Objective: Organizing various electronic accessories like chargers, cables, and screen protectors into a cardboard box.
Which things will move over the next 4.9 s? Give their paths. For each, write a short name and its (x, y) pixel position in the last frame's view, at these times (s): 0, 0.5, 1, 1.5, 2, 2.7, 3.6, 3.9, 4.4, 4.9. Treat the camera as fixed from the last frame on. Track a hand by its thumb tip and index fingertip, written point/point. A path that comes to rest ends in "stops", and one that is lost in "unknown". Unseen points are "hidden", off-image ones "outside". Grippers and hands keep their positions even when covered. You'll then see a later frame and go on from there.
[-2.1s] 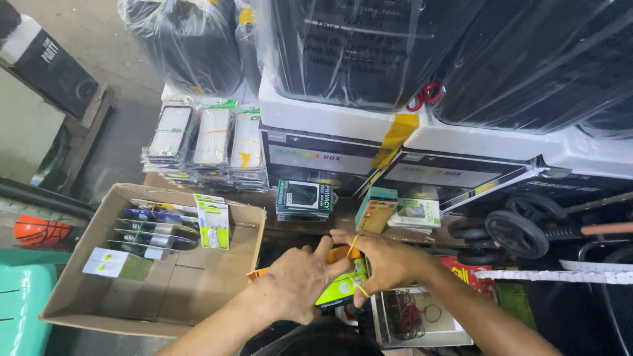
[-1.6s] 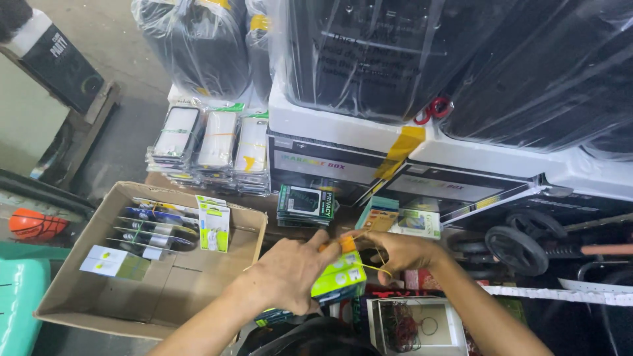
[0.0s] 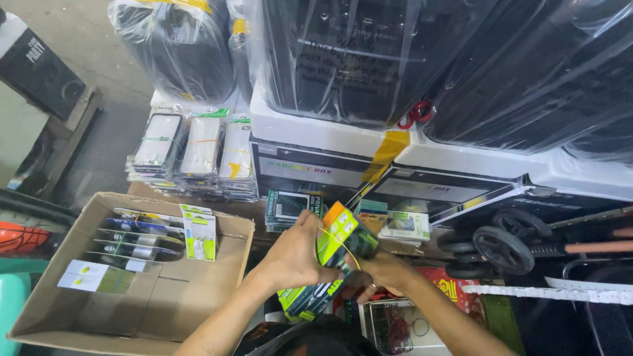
bundle of green and orange AUX cable boxes: (331, 257) (336, 246) (358, 254) (367, 259) (337, 266) (330, 258) (323, 253) (328, 248) (330, 247) (324, 257)
left hand: (337, 282)/(320, 238) (348, 245)/(325, 220) (350, 277)/(343, 234) (354, 285)/(343, 258) (325, 237)/(322, 226) (318, 222)/(319, 220) (300, 235)/(309, 215) (290, 230)/(319, 218) (303, 241)/(311, 225) (285, 229)/(298, 202)
right hand: (350, 258)/(342, 264) (344, 264)/(364, 230) (383, 258)/(354, 247) (389, 264)/(364, 254) (364, 237)/(336, 237) (348, 243)/(348, 214) (327, 272)/(345, 231) (339, 263)/(347, 231) (343, 264)/(338, 236) (332, 287)/(353, 239)

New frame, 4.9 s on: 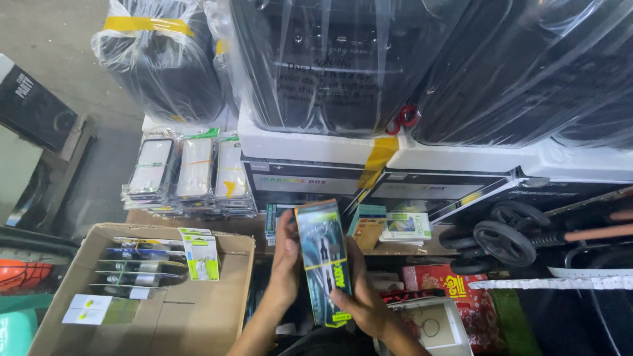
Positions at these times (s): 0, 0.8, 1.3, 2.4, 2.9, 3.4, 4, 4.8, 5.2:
bundle of green and orange AUX cable boxes: (323, 262) (338, 242) (302, 248) (297, 292) (249, 325) (239, 303) (241, 309) (203, 306) (203, 301)
left hand: (282, 237)/(293, 210) (342, 273)/(308, 203) (266, 232)/(277, 200) (282, 333)/(269, 263) outside/(231, 298) (76, 340)/(108, 336) (77, 329)/(108, 311) (68, 327)/(96, 307) (78, 315)/(104, 299)
right hand: (334, 290)/(351, 241) (356, 278)/(367, 213) (381, 275)/(369, 230) (328, 312)/(322, 255) (280, 336)/(249, 282) (273, 319)/(263, 274) (277, 322)/(266, 280) (238, 319)/(224, 276) (235, 315)/(223, 270)

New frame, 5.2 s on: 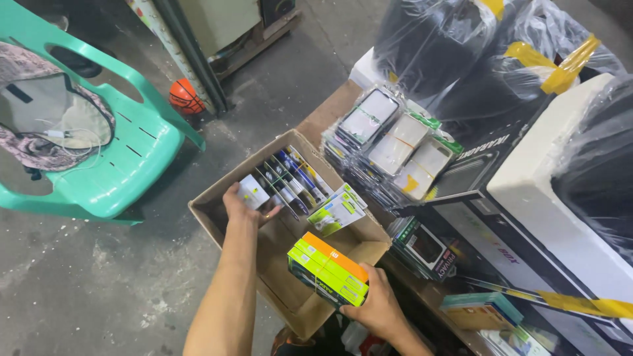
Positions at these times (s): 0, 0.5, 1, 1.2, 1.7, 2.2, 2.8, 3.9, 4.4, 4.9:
bundle of green and orange AUX cable boxes: (328, 271) (328, 261) (301, 241) (304, 244) (305, 244) (258, 219) (250, 203) (254, 197) stops
banded pair of lime-green and white boxes: (253, 194) (249, 211) (238, 221) (237, 226) (246, 210) (177, 223) (209, 232) (227, 216) (207, 210) (205, 216)
left hand: (239, 181)/(256, 182) (249, 214)/(256, 211) (243, 233)/(248, 228) (242, 241)/(248, 236) (254, 226)/(263, 231) (193, 250)/(194, 241) (222, 260)/(217, 252) (240, 257)/(201, 249) (234, 258)/(204, 239) (235, 256)/(205, 235)
right hand: (343, 310)/(361, 262) (342, 298)/(360, 253) (314, 273)/(329, 238) (318, 274)/(333, 237) (318, 273)/(330, 237) (266, 252)/(282, 222) (255, 231)/(282, 217) (247, 227)/(239, 215) (215, 235)/(236, 197) (242, 253)/(218, 221)

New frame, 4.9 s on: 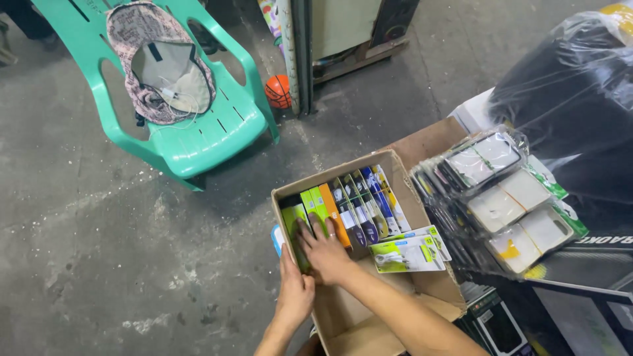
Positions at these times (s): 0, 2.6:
banded pair of lime-green and white boxes: (296, 229) (318, 235)
left hand: (305, 277)/(283, 244) outside

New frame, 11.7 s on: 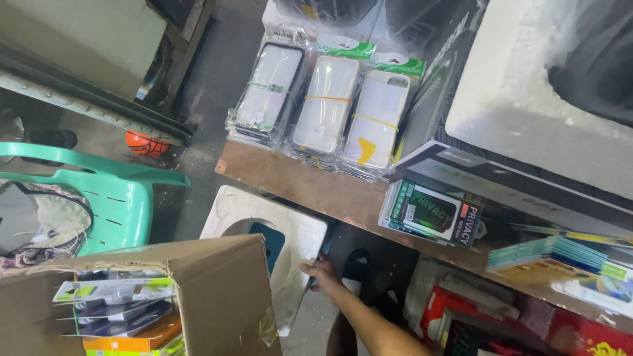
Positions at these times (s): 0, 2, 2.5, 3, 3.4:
open cardboard box: hidden (223, 278) (236, 277) (229, 276) (245, 276)
right hand: (303, 264)/(313, 253) (343, 250)/(339, 238) (366, 252)/(342, 257) (314, 311)/(342, 275) (329, 329)/(324, 323)

